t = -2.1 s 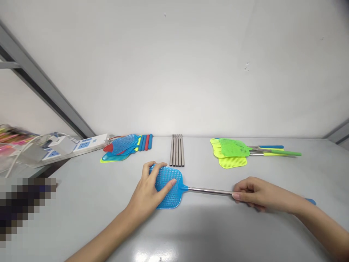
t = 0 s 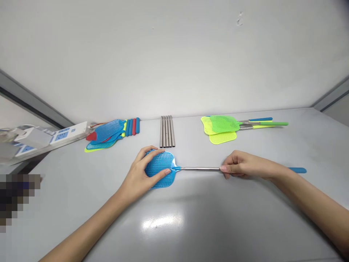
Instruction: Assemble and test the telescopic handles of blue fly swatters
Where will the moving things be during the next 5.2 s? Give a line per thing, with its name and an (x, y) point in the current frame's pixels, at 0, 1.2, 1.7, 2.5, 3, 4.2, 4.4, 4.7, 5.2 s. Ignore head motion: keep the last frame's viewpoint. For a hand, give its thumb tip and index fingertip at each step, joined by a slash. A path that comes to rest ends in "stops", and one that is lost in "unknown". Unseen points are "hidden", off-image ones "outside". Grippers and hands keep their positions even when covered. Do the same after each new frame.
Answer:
blue fly swatter with telescopic metal handle: (204, 169) (207, 172) (209, 173) (211, 174) (209, 175) (199, 163) (198, 162) (197, 161) (193, 164)
left hand: (167, 169)/(164, 152) (170, 172)/(165, 154) (172, 173)/(167, 155) (176, 175)/(170, 156) (170, 169)/(170, 155) (156, 155)/(157, 147) (160, 159)/(161, 150) (171, 173)/(173, 156) (168, 169)/(170, 165)
right hand: (221, 172)/(230, 180) (219, 174)/(229, 184) (217, 175)/(229, 186) (216, 176)/(228, 188) (216, 176)/(224, 188) (225, 163)/(232, 168) (224, 160)/(229, 168) (224, 163)/(230, 169) (219, 167)/(223, 172)

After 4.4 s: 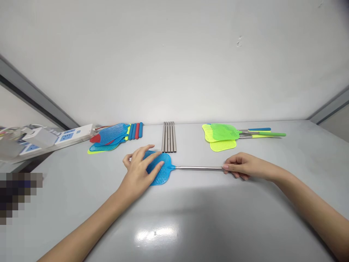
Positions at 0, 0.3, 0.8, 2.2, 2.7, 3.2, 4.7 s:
blue fly swatter with telescopic metal handle: (198, 168) (198, 168) (193, 170) (193, 172) (187, 174) (190, 185) (189, 186)
left hand: (162, 163)/(163, 155) (172, 178)/(175, 161) (169, 173)/(171, 170) (167, 176)/(163, 182) (162, 178)/(156, 187) (168, 186)/(162, 195) (173, 189)/(164, 198)
right hand: (224, 168)/(229, 176) (224, 170)/(230, 177) (219, 174)/(224, 179) (234, 172)/(236, 174) (226, 175)/(235, 181) (219, 182)/(227, 194) (213, 182)/(223, 197)

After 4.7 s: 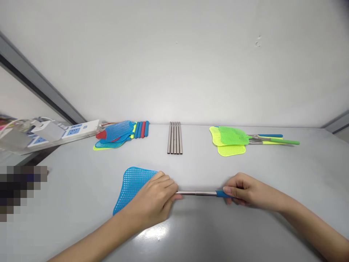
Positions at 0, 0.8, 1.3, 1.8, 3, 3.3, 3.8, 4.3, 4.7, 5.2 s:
blue fly swatter with telescopic metal handle: (196, 193) (195, 186) (195, 190) (200, 193) (197, 188) (197, 191) (199, 192) (193, 184) (197, 186) (198, 190)
left hand: (179, 194)/(170, 203) (179, 190)/(169, 199) (179, 193)/(169, 202) (186, 196)/(176, 206) (181, 191)/(172, 200) (181, 193)/(171, 202) (185, 196)/(174, 203) (180, 188)/(170, 195) (178, 192)/(169, 203) (178, 196)/(171, 205)
right hand: (223, 191)/(232, 208) (229, 184)/(237, 193) (224, 179)/(239, 198) (225, 192)/(242, 204) (225, 188)/(228, 196) (224, 190)/(229, 203) (223, 189)/(231, 207) (223, 183)/(220, 188) (225, 177)/(229, 188) (224, 181)/(233, 196)

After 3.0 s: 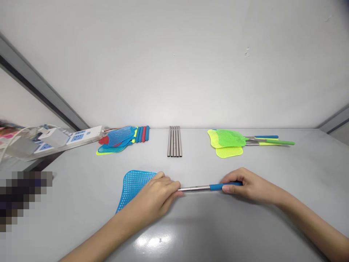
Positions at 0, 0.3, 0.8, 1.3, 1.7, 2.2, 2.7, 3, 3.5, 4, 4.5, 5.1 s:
blue fly swatter with telescopic metal handle: (196, 188) (196, 191) (198, 192) (192, 185) (196, 186) (197, 190) (197, 188) (195, 188) (197, 193) (197, 191) (198, 198) (195, 190)
left hand: (181, 192)/(172, 201) (181, 193)/(172, 202) (185, 196)/(175, 204) (180, 189)/(171, 195) (178, 192)/(170, 203) (178, 196)/(172, 205) (180, 193)/(173, 202) (178, 191)/(172, 201) (180, 195)/(174, 204) (181, 196)/(175, 204) (182, 202)/(175, 211) (179, 195)/(175, 204)
right hand: (223, 188)/(227, 196) (222, 189)/(227, 202) (221, 188)/(229, 206) (221, 182)/(218, 188) (222, 177)/(228, 187) (222, 180)/(231, 195) (222, 185)/(226, 195) (220, 186)/(226, 196) (220, 187)/(230, 206) (221, 194)/(234, 201) (219, 191)/(234, 210) (220, 188)/(228, 199)

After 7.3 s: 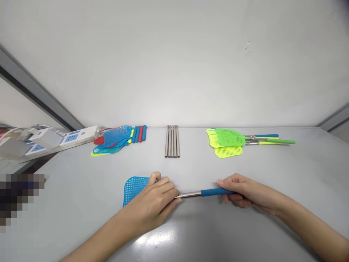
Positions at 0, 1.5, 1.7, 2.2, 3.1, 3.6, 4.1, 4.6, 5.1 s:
blue fly swatter with telescopic metal handle: (193, 194) (191, 190) (190, 190) (190, 188) (192, 188) (193, 180) (193, 182) (194, 179) (197, 177)
left hand: (178, 199)/(174, 206) (176, 193)/(177, 196) (176, 193)/(177, 196) (176, 192)/(176, 196) (175, 196)/(183, 192) (164, 198)/(182, 174) (160, 201)/(183, 177) (167, 197)/(184, 174) (169, 188)/(165, 156)
right hand: (219, 182)/(228, 203) (221, 185)/(245, 209) (220, 185)/(243, 208) (220, 183)/(240, 208) (221, 178)/(229, 202) (222, 175)/(231, 192) (221, 178)/(227, 193) (222, 175)/(224, 188) (225, 174)/(227, 185)

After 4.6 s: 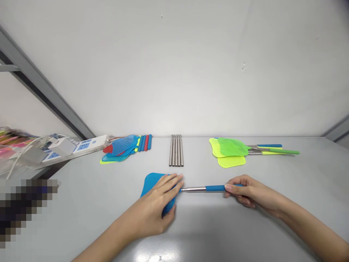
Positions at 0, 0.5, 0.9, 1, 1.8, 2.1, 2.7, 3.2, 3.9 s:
blue fly swatter with telescopic metal handle: (197, 188) (200, 186) (200, 184) (201, 184) (200, 185) (201, 186) (214, 192) (224, 202) (219, 206)
left hand: (171, 207)/(187, 183) (173, 197)/(169, 165) (174, 196)/(170, 165) (175, 196)/(170, 165) (179, 203)/(179, 174) (177, 201)/(179, 173) (179, 207)/(189, 187) (183, 213)/(196, 201) (185, 219)/(199, 206)

